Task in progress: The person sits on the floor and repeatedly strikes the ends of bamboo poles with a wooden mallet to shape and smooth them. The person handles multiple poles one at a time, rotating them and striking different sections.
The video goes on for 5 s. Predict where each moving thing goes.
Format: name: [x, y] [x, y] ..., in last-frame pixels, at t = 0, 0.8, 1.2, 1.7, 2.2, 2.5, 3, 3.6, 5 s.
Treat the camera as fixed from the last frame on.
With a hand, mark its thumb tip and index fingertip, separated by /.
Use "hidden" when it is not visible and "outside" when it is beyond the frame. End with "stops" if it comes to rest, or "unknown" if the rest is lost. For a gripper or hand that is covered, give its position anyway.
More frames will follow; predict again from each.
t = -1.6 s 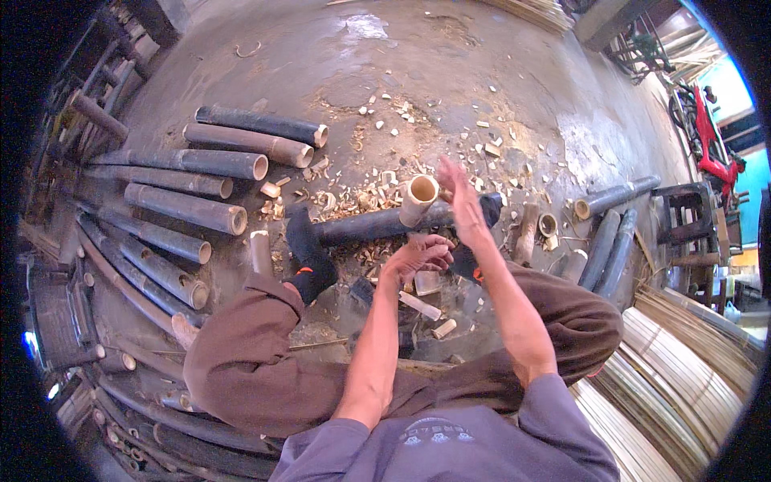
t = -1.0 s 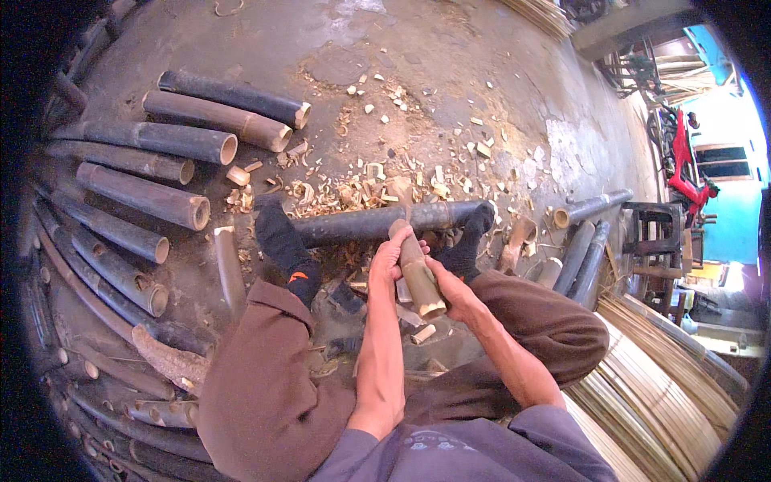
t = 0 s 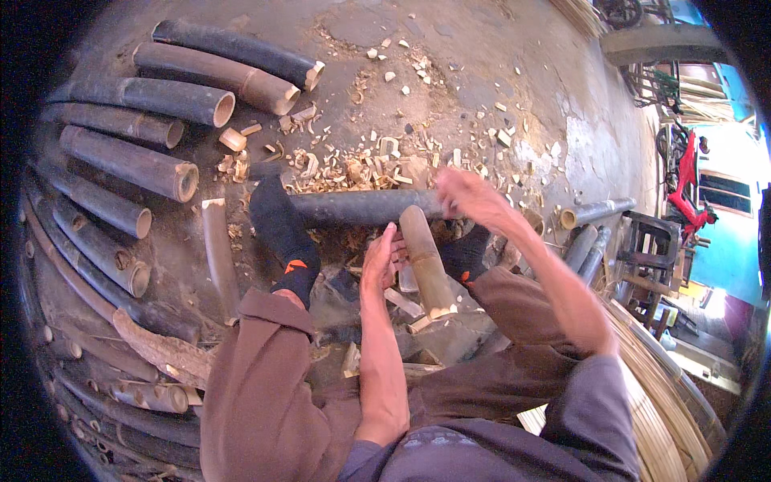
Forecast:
short tan bamboo tube: [426, 261] [422, 269] [521, 241] [549, 259] stops
curved knife with black handle: [345, 284] [345, 284] [345, 284] [345, 284] [352, 289] [468, 301] [443, 276] [394, 253] [419, 250]
left hand: [395, 225]/[406, 233] [414, 221]/[423, 234] [482, 235]/[471, 222] [391, 191]/[381, 166] [371, 219]/[386, 181] [371, 217]/[375, 182] [380, 220]/[375, 190] [401, 209]/[383, 188] [377, 219]/[377, 179]
right hand: [439, 196]/[436, 199] [421, 281]/[413, 276] [508, 261]/[512, 254] [381, 293]/[377, 271] [349, 313]/[335, 284] [465, 309]/[486, 293] [443, 271]/[431, 263] [398, 233]/[387, 239] [417, 228]/[415, 228]

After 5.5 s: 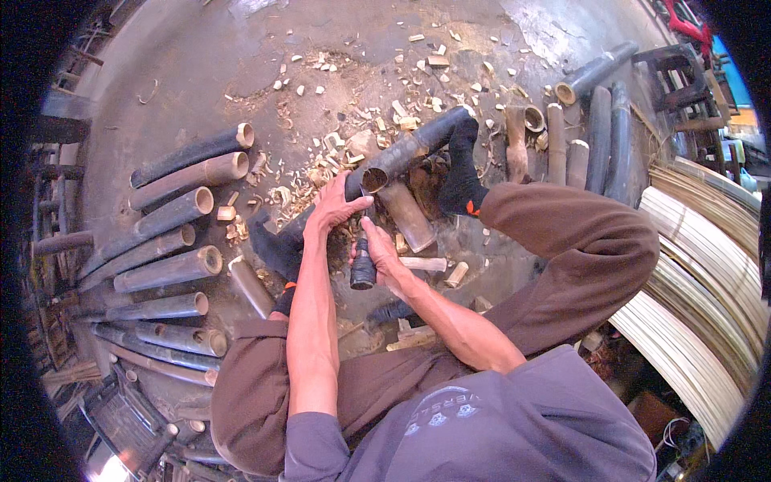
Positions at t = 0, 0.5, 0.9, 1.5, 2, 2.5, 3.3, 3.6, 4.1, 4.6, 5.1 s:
dark bamboo pole with a side hole: [365, 182] [363, 184] [365, 182] [367, 185] [360, 184] [367, 182] [322, 64] [320, 56] outside [470, 111] [544, 151]
curved knife with black handle: [364, 241] [377, 239] [406, 170] [396, 166] [384, 223] [395, 249] [410, 277] stops
left hand: [371, 200]/[350, 172] [377, 199]/[348, 172] [359, 211]/[337, 183] [363, 214]/[341, 184] [356, 214]/[335, 184] [359, 213]/[338, 182] [358, 128]/[318, 96] [360, 125]/[320, 94] [437, 112]/[425, 88] [405, 141]/[399, 127] [407, 165]/[397, 151]
right hand: [367, 215]/[361, 229] [376, 215]/[377, 222] [417, 178]/[423, 160] [406, 174]/[406, 158] [380, 204]/[378, 212] [388, 249]/[400, 242] [423, 172]/[420, 182] [396, 182]/[410, 159] [534, 84]/[553, 31] [473, 177]/[480, 165] [525, 229]/[543, 210]

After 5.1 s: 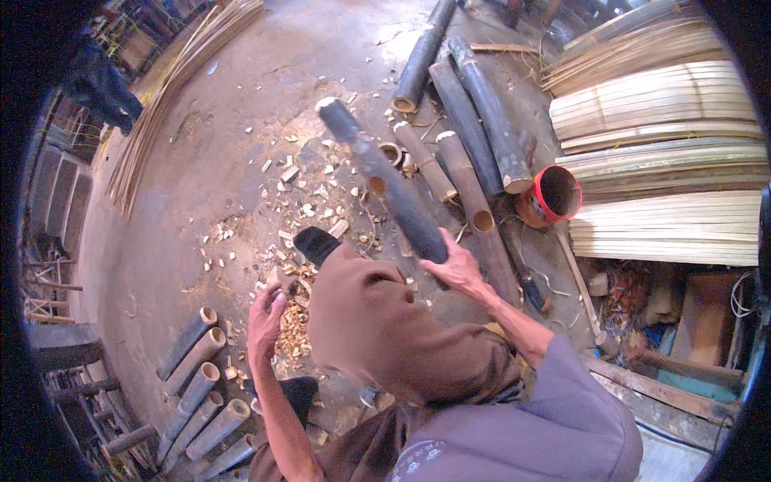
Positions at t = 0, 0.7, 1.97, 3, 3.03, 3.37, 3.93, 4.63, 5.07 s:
dark bamboo pole with a side hole: [388, 190] [385, 163] [385, 163] [385, 163] [385, 163] [419, 198] [404, 143] [248, 205] [235, 261]
long brown bamboo pole: [194, 360] [194, 360] [193, 347] [290, 283] [290, 290] [280, 314] [294, 309] [298, 302] [302, 302]
left hand: [283, 295]/[280, 283] [211, 397]/[202, 389] [195, 350]/[200, 331] [294, 316]/[274, 292] [295, 317]/[274, 293] [290, 329]/[267, 309] [294, 317]/[283, 304] [297, 302]/[284, 292] [261, 306]/[261, 293]
right hand: [424, 263]/[438, 230] [440, 201]/[442, 182] [316, 273]/[299, 236] [468, 170]/[464, 159] [475, 184]/[473, 175] [451, 252]/[466, 230] [453, 239]/[461, 208] [311, 190]/[270, 154] [287, 276]/[262, 239]

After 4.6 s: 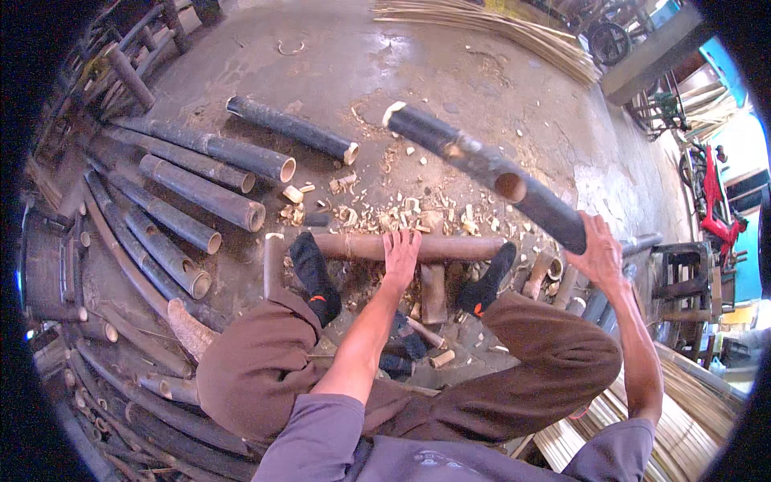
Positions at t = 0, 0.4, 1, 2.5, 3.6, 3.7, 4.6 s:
dark bamboo pole with a side hole: [496, 176] [435, 175] [370, 138] [406, 223] [408, 226] [405, 223] hidden
curved knife with black handle: [410, 341] [410, 341] [396, 327] [445, 335] [453, 331] [452, 326] [427, 274]
left hand: [411, 248]/[415, 231] [413, 221]/[414, 212] [437, 143]/[416, 106] [424, 244]/[428, 210] stops
right hand: [570, 253]/[585, 213] [495, 254]/[511, 217] [395, 335]/[413, 315] [439, 358]/[453, 344] [442, 348]/[458, 333] [441, 343]/[456, 329] [424, 265]/[431, 270]

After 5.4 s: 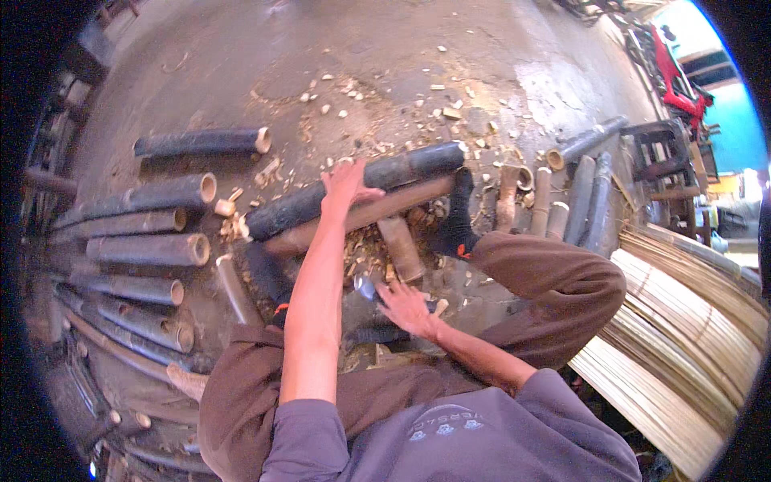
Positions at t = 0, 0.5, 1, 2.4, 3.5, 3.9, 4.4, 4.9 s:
dark bamboo pole with a side hole: [354, 186] [384, 148] [548, 169] [533, 197] stops
curved knife with black handle: [385, 298] [394, 301] [394, 301] [394, 301] [385, 300] [381, 300] [381, 307] [449, 257]
short brown bamboo tube: [237, 290] [237, 290] [237, 290] [237, 290] [235, 301] [123, 319] [121, 141] [347, 156]
left hand: [383, 197]/[363, 164] [408, 172]/[416, 129] [365, 214]/[360, 178] [350, 235]/[337, 204] [253, 304]/[240, 304] [110, 313]/[120, 292] [80, 94]/[120, 91] [374, 167]/[349, 143]
right hand: [379, 305]/[381, 285] [476, 180]/[479, 128] [549, 247]/[575, 227] [635, 306]/[622, 289] [404, 293]/[398, 271] [400, 304]/[382, 282] [390, 321]/[384, 297] [440, 257]/[441, 246]

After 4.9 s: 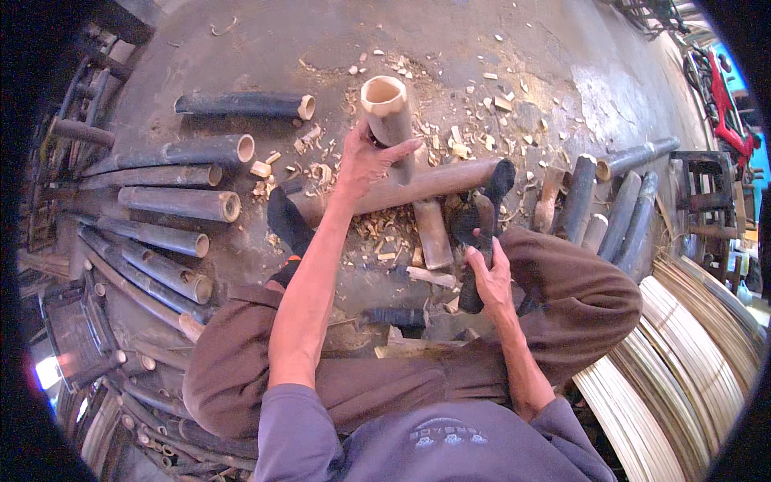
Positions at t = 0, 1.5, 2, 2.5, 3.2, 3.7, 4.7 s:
curved knife with black handle: [481, 251] [457, 267] [449, 259] [431, 256] [377, 271] [388, 291] [388, 291]
short brown bamboo tube: [392, 130] [391, 137] [395, 140] [398, 139] [360, 133] [328, 134] [328, 134]
left hand: [418, 145]/[396, 117] [414, 152]/[394, 128] [418, 159]/[395, 129] [419, 155]/[391, 127] [378, 145]/[355, 117] [374, 215]/[367, 180] [374, 214]/[365, 182]
right hand: [472, 249]/[476, 238] [443, 264]/[458, 246] [446, 240]/[446, 236] [417, 236]/[419, 240] [381, 286]/[388, 263] [396, 293]/[398, 278] [417, 320]/[412, 309]

